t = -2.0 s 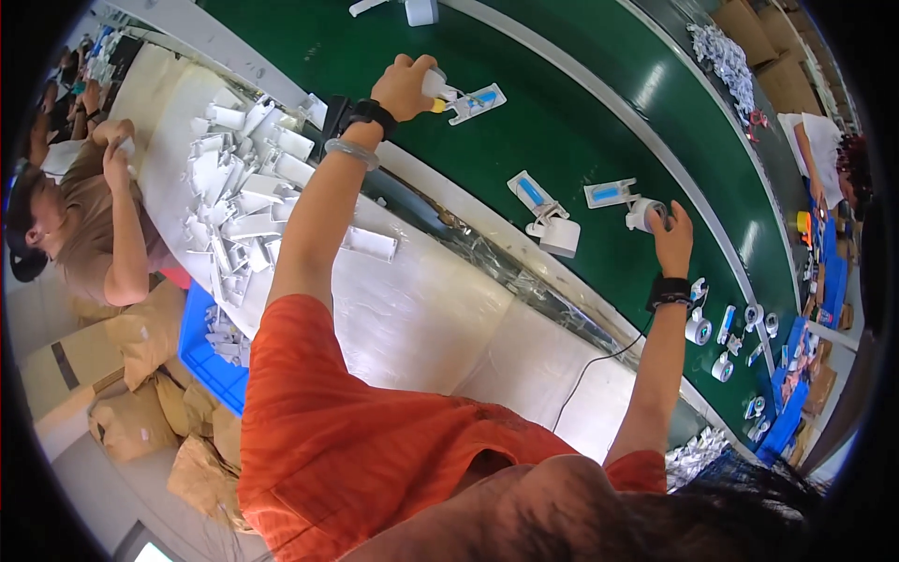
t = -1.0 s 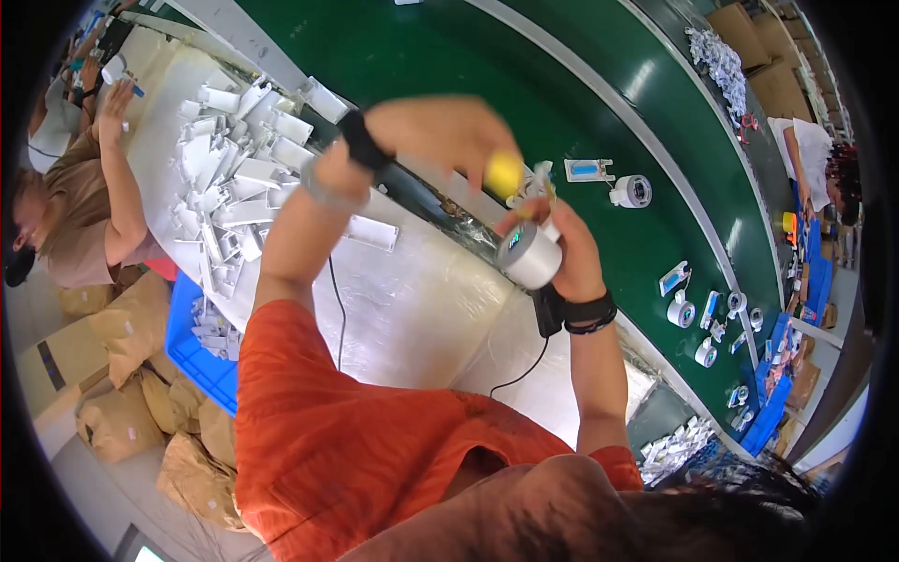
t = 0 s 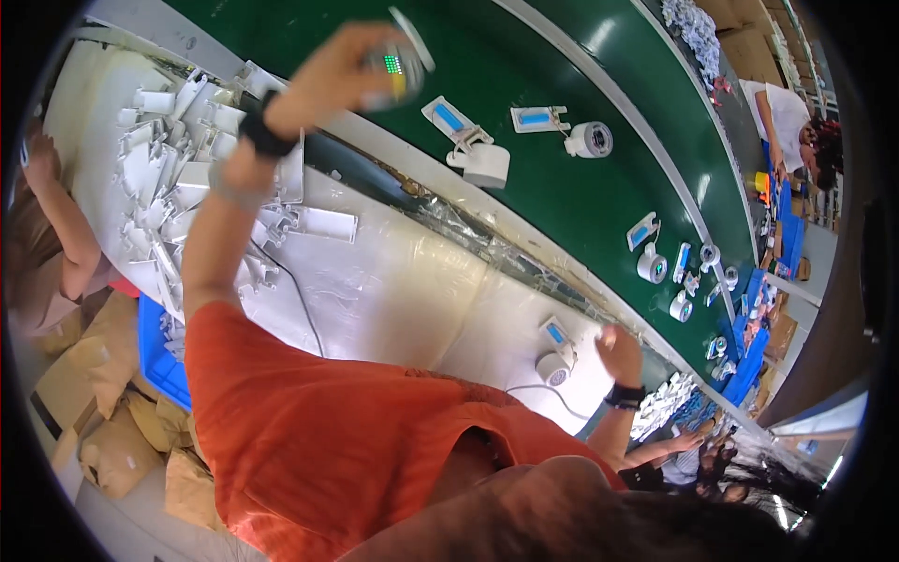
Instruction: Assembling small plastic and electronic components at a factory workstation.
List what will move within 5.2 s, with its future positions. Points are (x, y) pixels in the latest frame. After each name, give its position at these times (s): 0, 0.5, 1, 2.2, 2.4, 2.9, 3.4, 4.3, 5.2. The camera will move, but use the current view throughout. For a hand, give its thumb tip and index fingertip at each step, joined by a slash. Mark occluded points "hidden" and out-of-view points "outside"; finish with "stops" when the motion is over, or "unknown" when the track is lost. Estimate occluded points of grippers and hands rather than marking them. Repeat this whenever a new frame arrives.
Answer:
white mini fan with wired battery handle: (392, 72) (514, 309) (564, 375) stops
white mini fan with wired battery handle: (485, 164) (485, 164) (452, 111) (594, 325) (594, 325) (594, 325) (594, 325) hidden hidden
white mini fan with wired battery handle: (652, 266) (652, 266) (652, 266) (641, 382) (619, 435) (601, 444) (616, 447) (617, 450) (622, 414)
left hand: (393, 79)/(408, 46) (435, 140)/(473, 110) (413, 75)/(415, 36) (581, 393)/(614, 364) (607, 427)/(638, 392) (593, 430)/(598, 418) (598, 447)/(610, 429) (594, 444)/(610, 427) (577, 414)/(574, 402)
right hand: (594, 342)/(602, 332) (511, 309)/(518, 283) (511, 364)/(513, 349) (660, 356)/(652, 348) (626, 425)/(628, 418) (599, 440)/(607, 441) (601, 438)/(612, 441) (599, 435)/(609, 440) (598, 415)/(631, 393)

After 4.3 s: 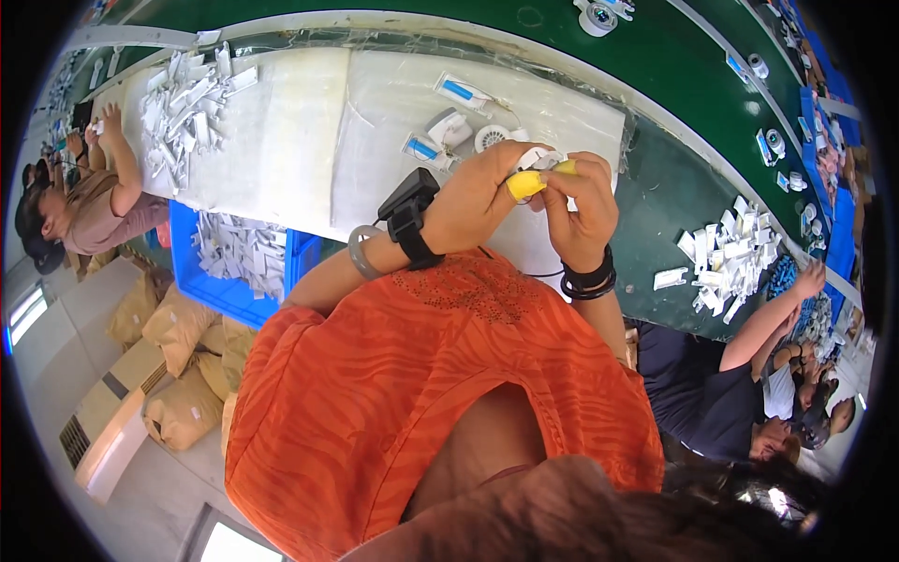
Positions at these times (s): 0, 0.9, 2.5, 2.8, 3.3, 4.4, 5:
white mini fan with wired battery handle: (539, 166) (559, 131) outside outside outside outside outside
white mini fan with wired battery handle: (597, 18) (597, 18) (597, 18) (597, 18) outside (691, 140) (505, 136)
left hand: (521, 185)/(541, 154) (482, 149)/(479, 140) (446, 9)/(450, 10) outside outside (545, 94)/(575, 67) (466, 152)/(475, 133)
right hand: (540, 183)/(546, 175) (530, 153)/(572, 111) (481, 14)/outside outside outside (609, 97)/(615, 111) (511, 163)/(508, 156)

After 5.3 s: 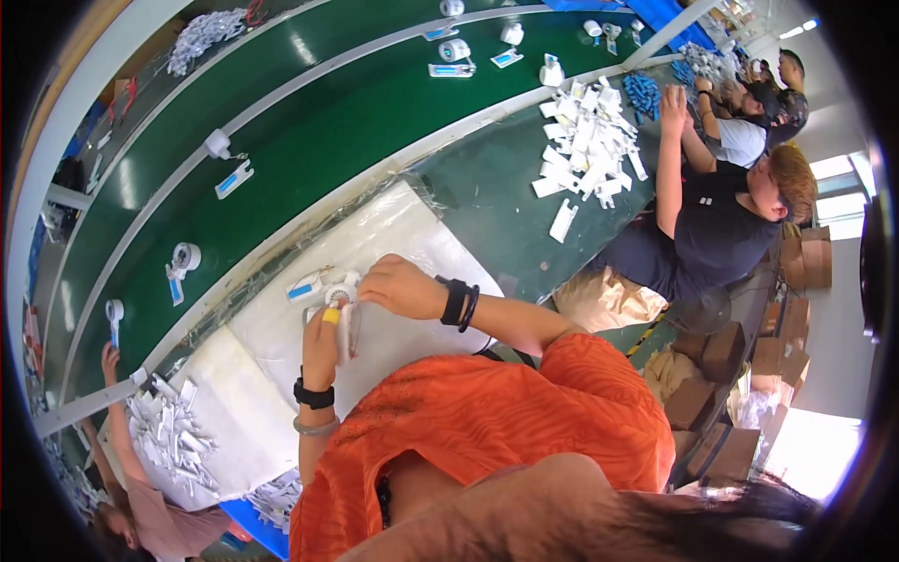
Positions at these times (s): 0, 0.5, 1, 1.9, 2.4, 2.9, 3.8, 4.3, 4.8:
white mini fan with wired battery handle: (341, 299) (346, 298) (343, 298) (349, 303) (353, 303) (355, 303) (356, 310) (366, 320) (359, 325)
left hand: (333, 314)/(340, 297) (330, 308)/(337, 294) (346, 313)/(349, 288) (360, 321)/(355, 289) (366, 319)/(357, 288) (365, 319)/(361, 295) (372, 325)/(368, 302) (381, 334)/(378, 313) (371, 329)/(370, 313)
right hand: (364, 301)/(364, 299) (364, 303)/(362, 295) (375, 305)/(366, 300) (375, 304)/(367, 300) (375, 304)/(368, 300) (375, 308)/(369, 303) (379, 312)/(374, 309) (396, 320)/(389, 317) (387, 325)/(382, 323)

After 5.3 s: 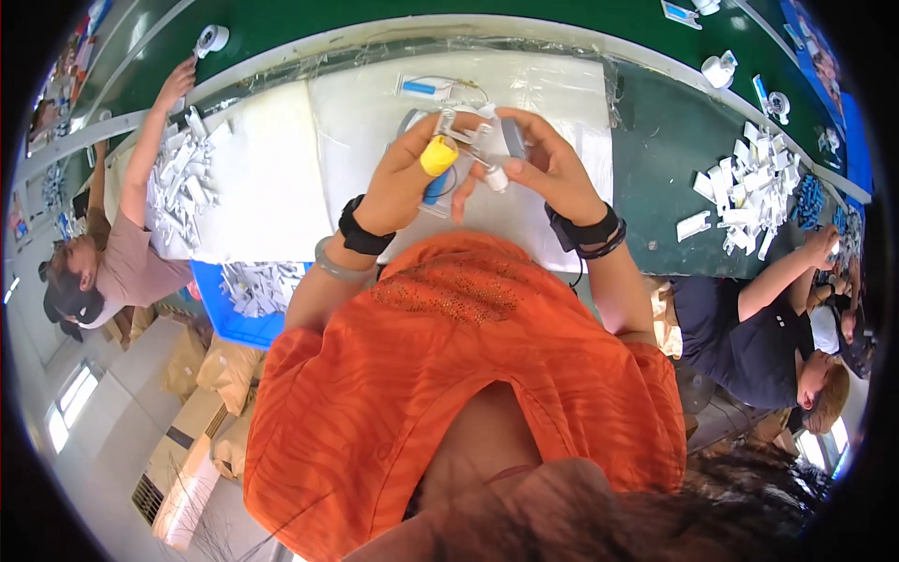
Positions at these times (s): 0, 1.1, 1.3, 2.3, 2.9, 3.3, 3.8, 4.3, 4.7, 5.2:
white mini fan with wired battery handle: (499, 139) (461, 17) (454, 12) outside outside outside outside hidden hidden hidden
white mini fan with wired battery handle: hidden outside outside outside (275, 33) (421, 139) (457, 103) (421, 139) (429, 166) (440, 186)
left hand: (443, 140)/(479, 131) (408, 67)/(418, 60) (404, 60)/(413, 58) outside (359, 109)/(387, 76) (402, 131)/(421, 110) (478, 111)/(494, 99) (486, 152)/(506, 119) (488, 163)/(514, 127) (496, 165)/(517, 126)
right hand: (504, 166)/(498, 117) (467, 59)/outside (460, 54)/outside outside (408, 71)/(384, 31) (462, 171)/(453, 158) (520, 128)/(527, 118) (519, 152)/(524, 141) (519, 158)/(525, 147) (524, 156)/(530, 148)

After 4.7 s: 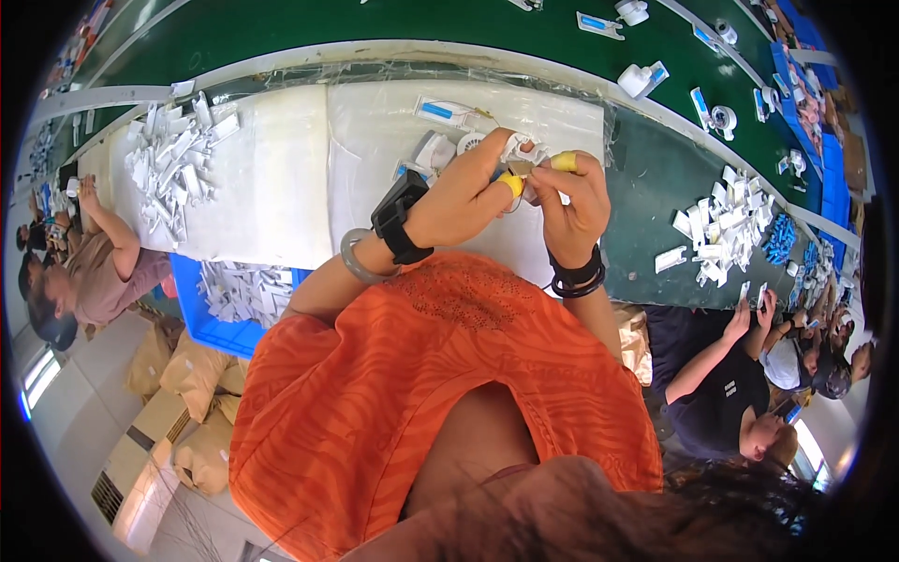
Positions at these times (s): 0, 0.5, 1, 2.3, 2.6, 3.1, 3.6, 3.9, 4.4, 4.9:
white mini fan with wired battery handle: (523, 157) (531, 171) (522, 173) (526, 184) (523, 184) (523, 185) (528, 173) (576, 160) (570, 147) outside
left hand: (500, 183)/(526, 153) (507, 186)/(529, 153) (520, 191)/(524, 157) (513, 201)/(520, 189) (517, 203)/(519, 191) (516, 211)/(519, 193) (500, 187)/(515, 180) (508, 178)/(516, 162) (468, 152)/(470, 145) (336, 11)/outside
right hand: (527, 182)/(536, 172) (532, 180)/(540, 173) (533, 182)/(538, 176) (529, 201)/(535, 194) (530, 203)/(535, 198) (528, 207)/(531, 201) (530, 192)/(538, 165) (537, 179)/(541, 143) (516, 157)/(551, 124) (515, 49)/(522, 36)

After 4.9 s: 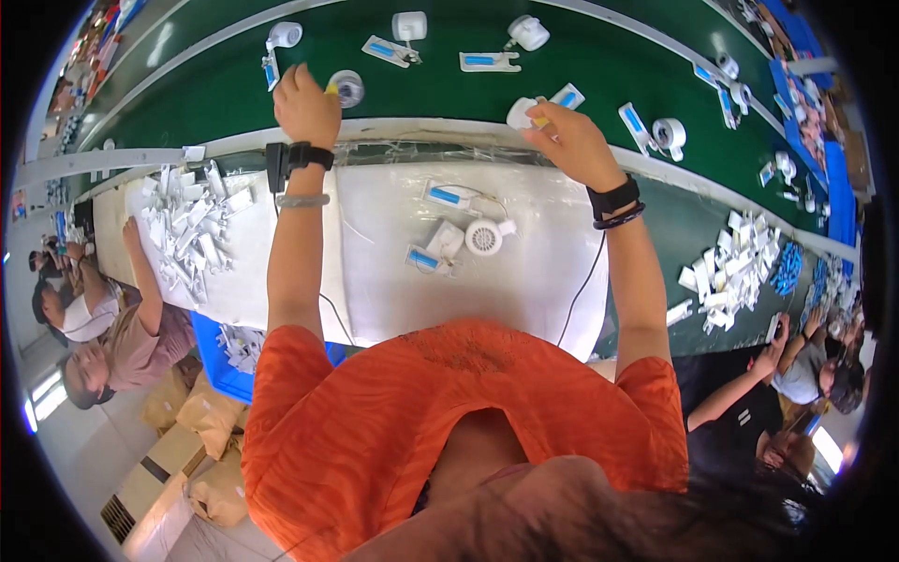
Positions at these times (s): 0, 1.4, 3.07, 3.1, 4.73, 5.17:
white mini fan with wired battery handle: (344, 89) (235, 123) hidden hidden hidden hidden
white mini fan with wired battery handle: (409, 25) (474, 276) (496, 260) (497, 262) (498, 279) (503, 292)
left hand: (340, 87)/(326, 69) (408, 225)/(409, 199) (489, 292)/(500, 253) (489, 294)/(499, 254) (494, 293)/(502, 272) (491, 306)/(502, 297)
right hand: (523, 133)/(528, 114) (460, 258)/(456, 257) (508, 272)/(506, 271) (508, 274)/(506, 274) (506, 294)/(508, 292) (509, 298)/(510, 302)

